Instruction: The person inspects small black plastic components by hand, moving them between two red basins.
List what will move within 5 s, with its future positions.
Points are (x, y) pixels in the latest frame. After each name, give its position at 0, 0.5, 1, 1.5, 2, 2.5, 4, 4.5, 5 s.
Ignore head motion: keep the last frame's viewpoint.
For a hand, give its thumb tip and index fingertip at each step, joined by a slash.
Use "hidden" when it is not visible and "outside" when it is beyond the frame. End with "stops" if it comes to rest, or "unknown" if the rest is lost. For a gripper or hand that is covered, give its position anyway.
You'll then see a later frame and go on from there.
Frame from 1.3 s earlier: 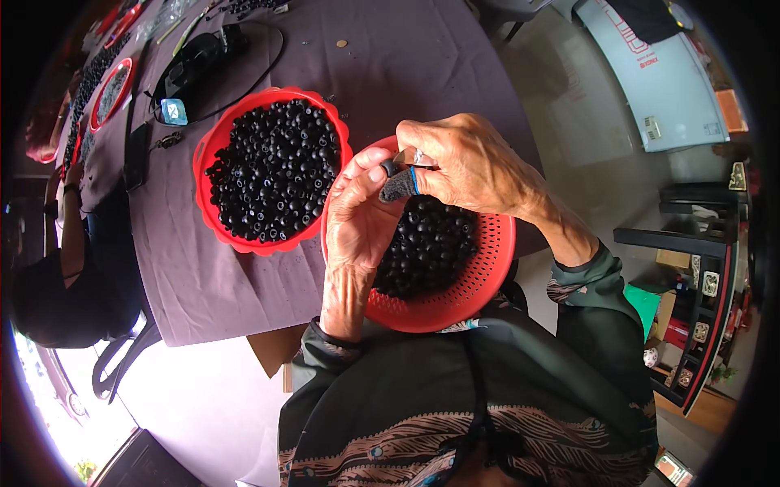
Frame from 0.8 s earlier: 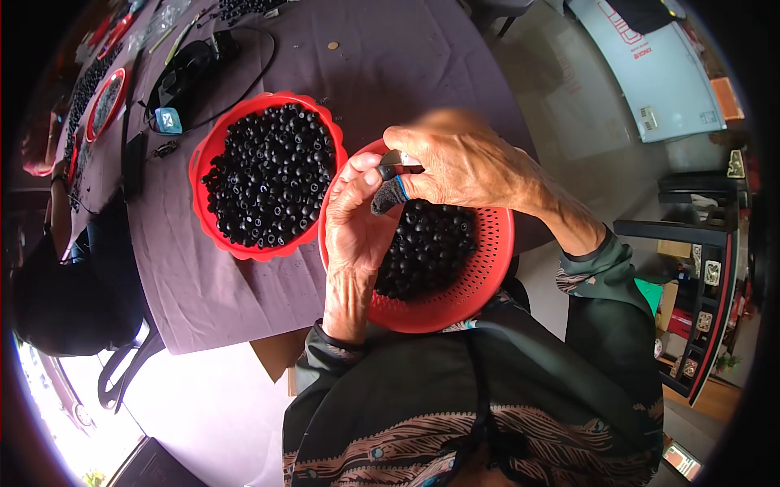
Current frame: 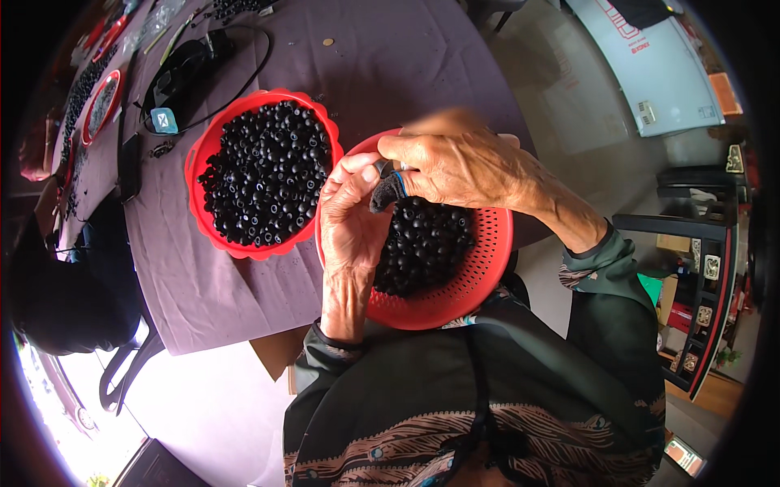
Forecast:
small black plastic ring: hidden hidden hidden hidden hidden hidden (282, 169) (386, 152) (396, 153)
small thin trimming knife: (407, 169) (407, 165) (406, 167) (410, 162) (410, 163) (419, 165) hidden (411, 151) (420, 155)
left hand: (363, 178)/(366, 160) (358, 172)/(364, 156) (364, 175)/(366, 156) (366, 172)/(370, 150) (370, 168)/(373, 151) (377, 165)/(379, 155) (271, 173)/(273, 161) (373, 154)/(377, 133) (383, 157)/(385, 136)
right hand: (406, 176)/(409, 159) (404, 176)/(413, 152) (403, 175)/(406, 157) (403, 171)/(412, 147) (402, 170)/(414, 149) (401, 169)/(411, 148) (391, 186)/(407, 167) (404, 165)/(431, 140) (410, 170)/(432, 143)

